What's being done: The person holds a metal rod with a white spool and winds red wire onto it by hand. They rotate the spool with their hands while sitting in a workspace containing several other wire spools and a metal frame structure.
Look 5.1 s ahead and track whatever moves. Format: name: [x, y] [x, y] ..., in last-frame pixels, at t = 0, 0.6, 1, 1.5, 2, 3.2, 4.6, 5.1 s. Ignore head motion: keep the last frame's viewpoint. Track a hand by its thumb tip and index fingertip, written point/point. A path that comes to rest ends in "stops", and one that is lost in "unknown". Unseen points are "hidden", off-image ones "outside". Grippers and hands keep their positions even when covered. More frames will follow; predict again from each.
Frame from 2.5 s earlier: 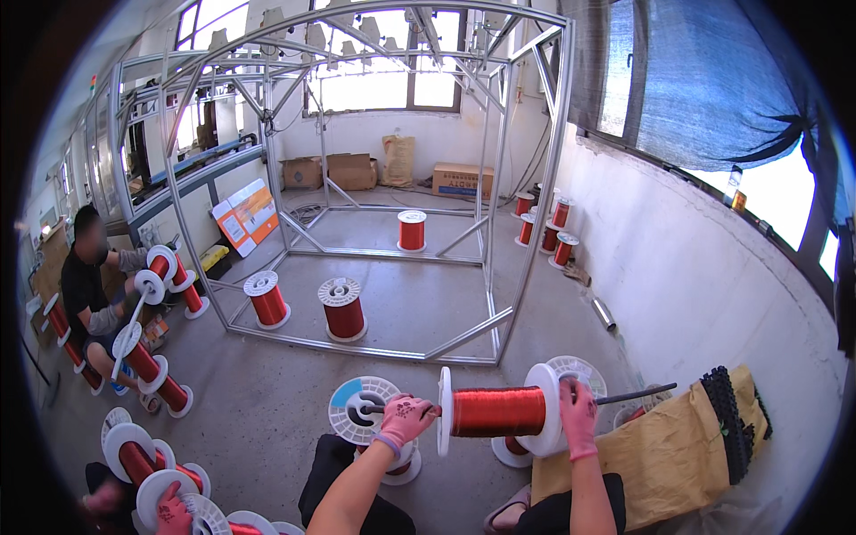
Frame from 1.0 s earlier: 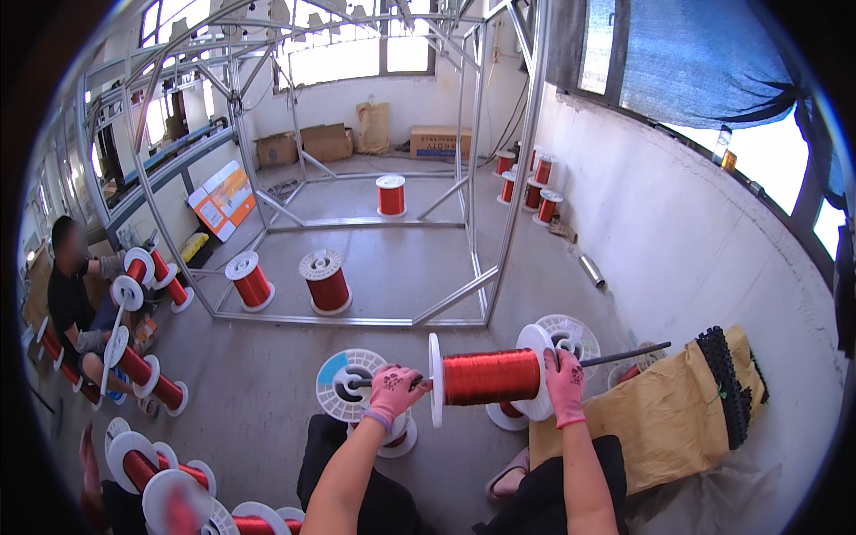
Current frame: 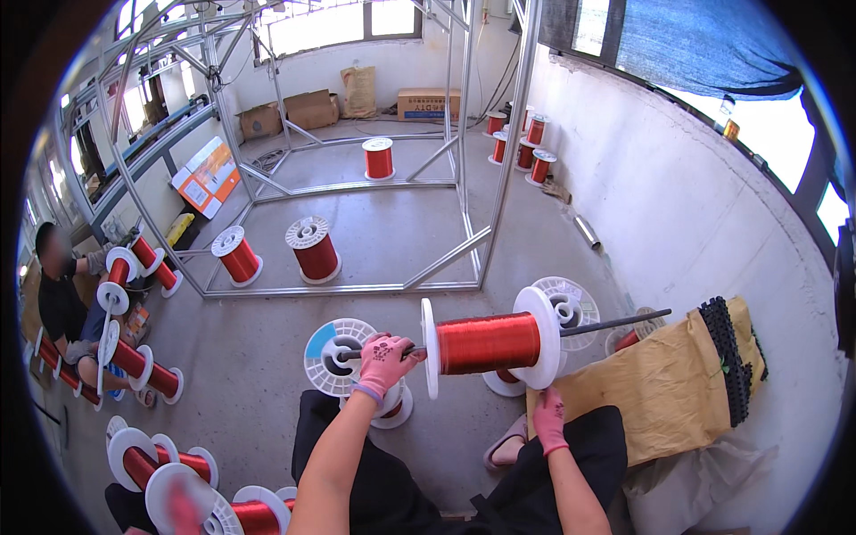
right hand: [539, 382]/[543, 376] [540, 355]/[546, 347] [559, 307]/[564, 298] [554, 372]/[558, 362] [541, 370]/[545, 363] [543, 312]/[551, 301] [544, 330]/[552, 319] [563, 315]/[565, 305]

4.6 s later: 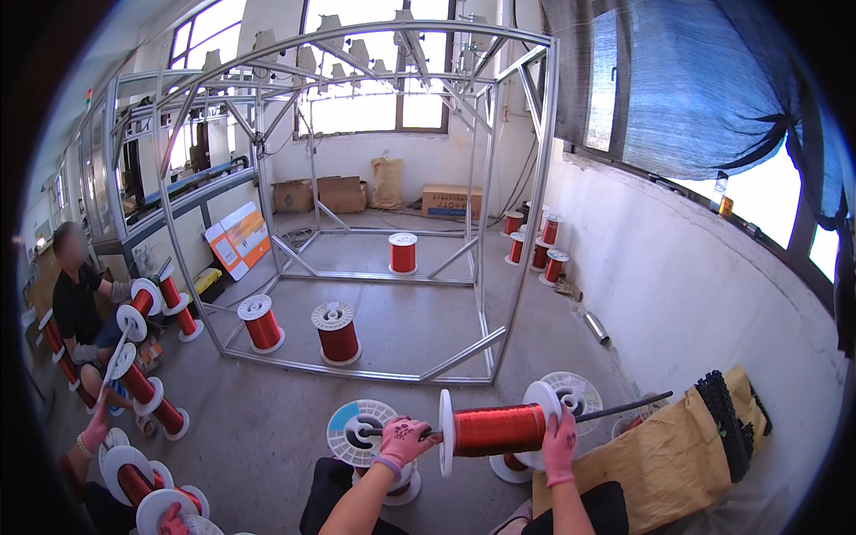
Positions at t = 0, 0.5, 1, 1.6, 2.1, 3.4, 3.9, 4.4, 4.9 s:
right hand: [552, 418]/[559, 408] [569, 404]/[572, 395] [549, 473]/[552, 466] [552, 431]/[559, 423] [561, 389]/[568, 381] [565, 457]/[566, 449] [548, 408]/[554, 403] [568, 415]/[569, 407] [543, 470]/[548, 462]

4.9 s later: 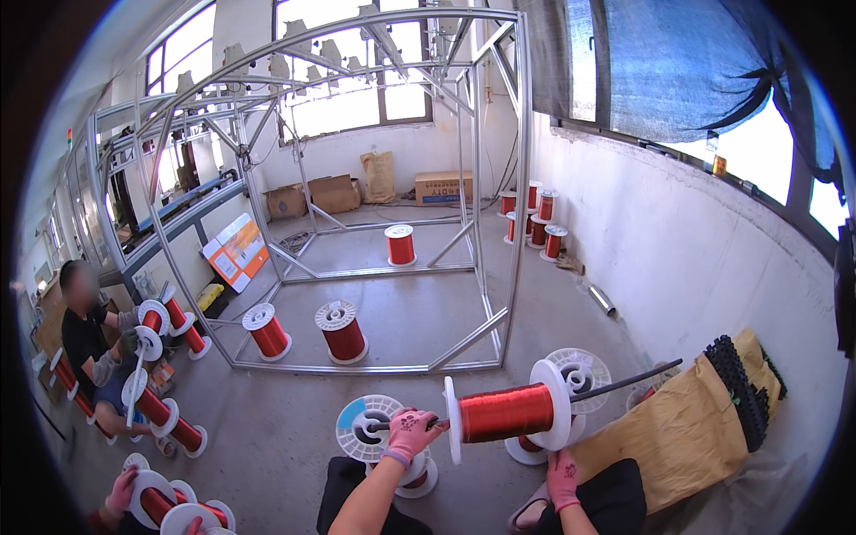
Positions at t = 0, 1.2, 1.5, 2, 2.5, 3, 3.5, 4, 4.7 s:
right hand: [555, 450]/[560, 441] [554, 365]/[562, 358] [558, 435]/[561, 427] [547, 369]/[557, 365] [569, 419]/[571, 414] [555, 431]/[559, 426] [547, 372]/[559, 360] [569, 415]/[574, 404] [571, 414]/[574, 407]

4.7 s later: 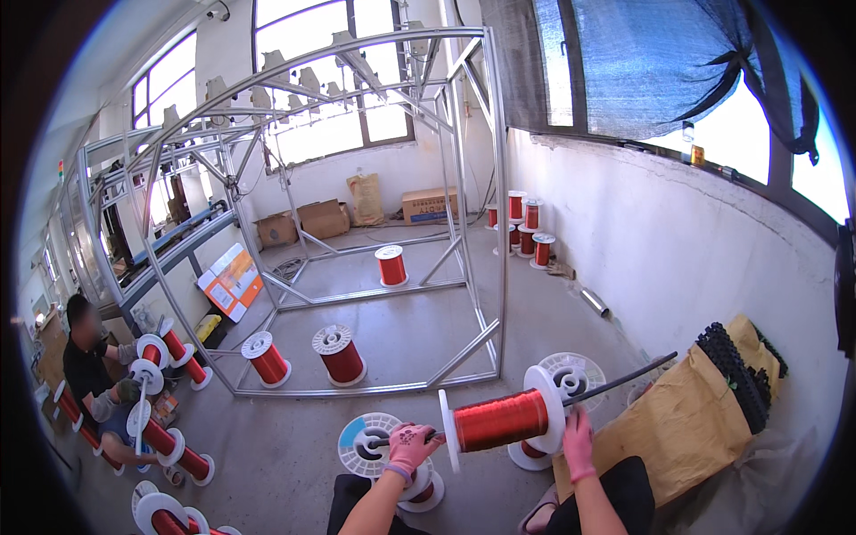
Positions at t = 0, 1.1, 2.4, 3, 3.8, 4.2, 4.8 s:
right hand: [569, 418]/[571, 410] [553, 439]/[560, 429] [550, 408]/[558, 398] [554, 389]/[561, 382] [555, 424]/[561, 415] [564, 386]/[568, 376] [572, 408]/[577, 400]

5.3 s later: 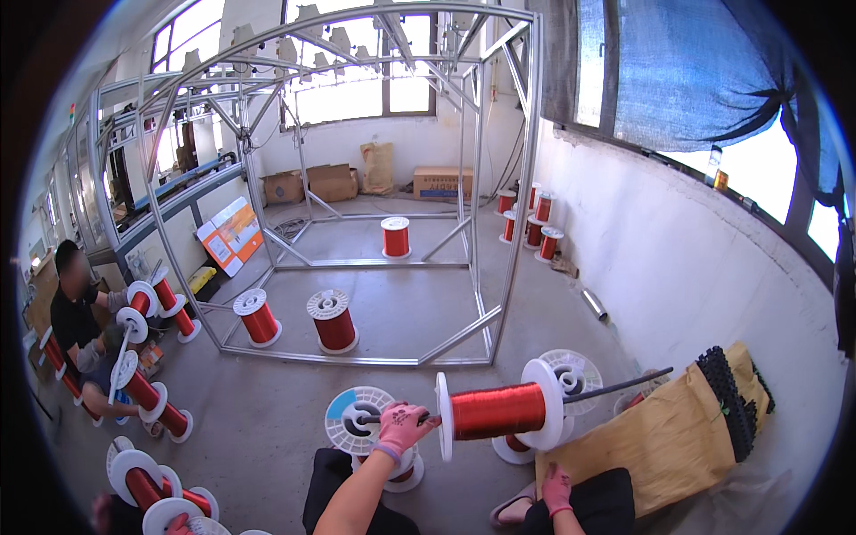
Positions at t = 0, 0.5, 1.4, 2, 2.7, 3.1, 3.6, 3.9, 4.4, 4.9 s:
right hand: [547, 469]/[550, 466] [548, 426]/[555, 415] [559, 449]/[564, 442] [556, 450]/[561, 445] [560, 454]/[563, 447] [551, 399]/[560, 387] [560, 383]/[567, 373] [541, 462]/[547, 456] [553, 406]/[560, 399] [557, 376]/[569, 364]

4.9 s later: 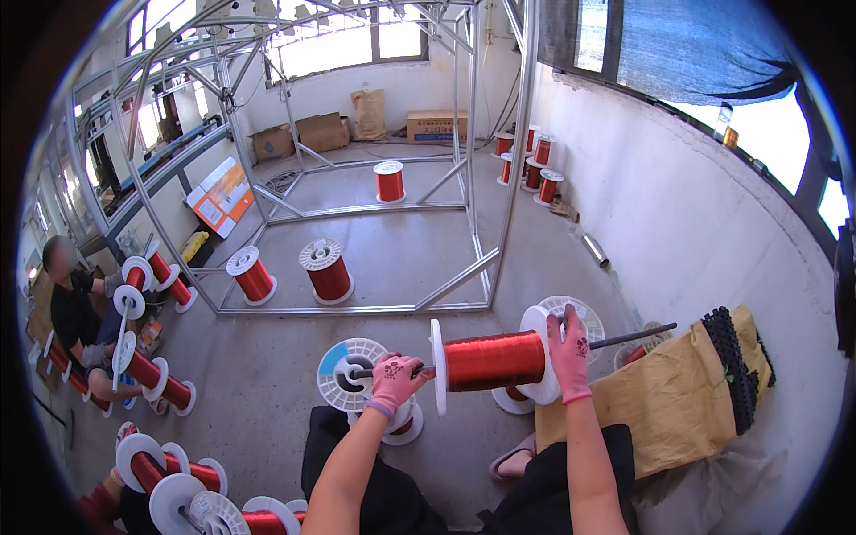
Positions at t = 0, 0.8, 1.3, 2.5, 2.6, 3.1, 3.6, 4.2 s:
right hand: [556, 324]/[567, 311] [549, 360]/[554, 355] [553, 330]/[560, 320] [565, 396]/[569, 388] [569, 348]/[571, 342] [545, 412]/[549, 412] [548, 347]/[558, 338] [550, 342]/[555, 335]

